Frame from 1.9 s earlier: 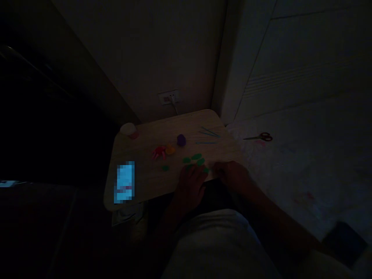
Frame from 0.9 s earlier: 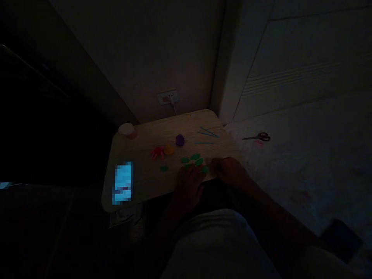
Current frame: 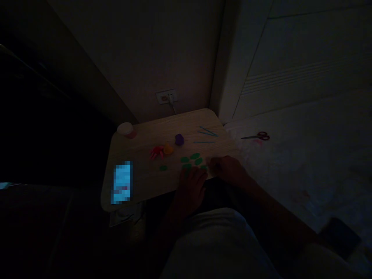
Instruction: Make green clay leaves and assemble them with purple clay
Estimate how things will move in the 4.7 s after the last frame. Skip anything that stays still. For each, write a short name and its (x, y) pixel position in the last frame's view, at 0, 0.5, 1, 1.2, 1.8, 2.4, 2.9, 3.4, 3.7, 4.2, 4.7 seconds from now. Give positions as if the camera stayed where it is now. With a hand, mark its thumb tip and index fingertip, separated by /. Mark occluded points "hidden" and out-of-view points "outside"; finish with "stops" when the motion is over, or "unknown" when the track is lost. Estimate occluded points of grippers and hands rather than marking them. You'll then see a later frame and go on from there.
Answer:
left hand: (203, 188)/(209, 175) (203, 188)/(209, 174) (201, 189)/(208, 176) (201, 187)/(207, 175) (200, 180)/(205, 171) (204, 183)/(208, 171) stops
right hand: (213, 165)/(211, 167) (208, 163)/(208, 166) (214, 167)/(211, 168) (214, 167)/(212, 168) (219, 166)/(215, 165) (219, 167)/(213, 166) (216, 165)/(208, 163) (215, 167)/(208, 166) (215, 166)/(209, 165) (212, 163)/(207, 163) (211, 163)/(205, 163)

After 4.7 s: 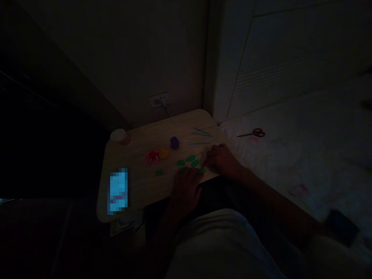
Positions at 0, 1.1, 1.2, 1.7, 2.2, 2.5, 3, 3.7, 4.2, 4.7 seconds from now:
light blue plastic clay knife: (205, 163) (207, 163) (210, 159) (202, 171) (203, 177) (203, 180) (202, 180) (199, 177) stops
left hand: (200, 188)/(205, 174) (198, 187)/(203, 172) (194, 186)/(198, 171) (194, 186)/(197, 175) (196, 184)/(197, 173) (194, 184)/(197, 174) (192, 180)/(195, 172) (184, 181)/(186, 172) (183, 181)/(186, 175) (184, 173)/(185, 172)
right hand: (207, 165)/(201, 165) (214, 164)/(210, 164) (215, 160)/(212, 160) (203, 174)/(199, 168) (206, 174)/(199, 172) (207, 176)/(199, 173) (208, 177)/(199, 172) (204, 174)/(196, 170) stops

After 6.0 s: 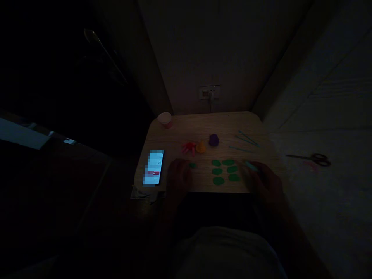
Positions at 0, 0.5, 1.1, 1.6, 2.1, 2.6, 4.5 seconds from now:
small green clay stem piece: (192, 165) (191, 168) (207, 174) (217, 173) (216, 175) (217, 178) hidden
left hand: (189, 169)/(191, 163) (191, 168)/(193, 167) (212, 173)/(209, 176) (214, 176)/(220, 172) (215, 176)/(217, 176) (214, 179)/(215, 184) unknown
right hand: (251, 171)/(249, 164) (255, 168)/(255, 166) (256, 164)/(256, 163) (221, 174)/(218, 176) (220, 175)/(219, 179) (217, 181)/(215, 185) (182, 166)/(206, 140)

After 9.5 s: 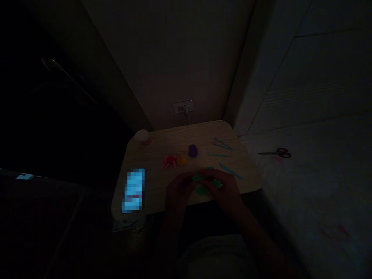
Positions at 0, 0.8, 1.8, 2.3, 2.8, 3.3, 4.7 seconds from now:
left hand: (198, 181)/(195, 175) (196, 182)/(195, 180) (179, 201)/(175, 184) (191, 203)/(178, 184) (192, 202)/(180, 183) (192, 204)/(180, 182) (194, 205)/(181, 181)
right hand: (200, 180)/(196, 175) (197, 182)/(192, 181) (193, 185)/(188, 184) (197, 187)/(193, 189) (206, 181)/(201, 183) stops

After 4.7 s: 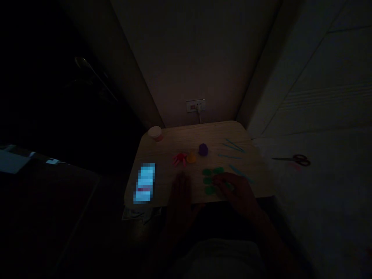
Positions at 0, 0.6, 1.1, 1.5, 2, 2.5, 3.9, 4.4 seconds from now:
left hand: (201, 202)/(191, 178) (201, 205)/(191, 181) (201, 201)/(190, 176) (201, 207)/(192, 183) (202, 202)/(192, 177) (196, 196)/(190, 176) (214, 167)/(217, 168) (212, 167)/(216, 168)
right hand: (216, 181)/(211, 181) (216, 181)/(211, 181) (219, 179)/(213, 179) (218, 180)/(213, 180) (217, 179)/(212, 180) (215, 181)/(210, 182) (221, 184)/(219, 186) (219, 185)/(217, 186)

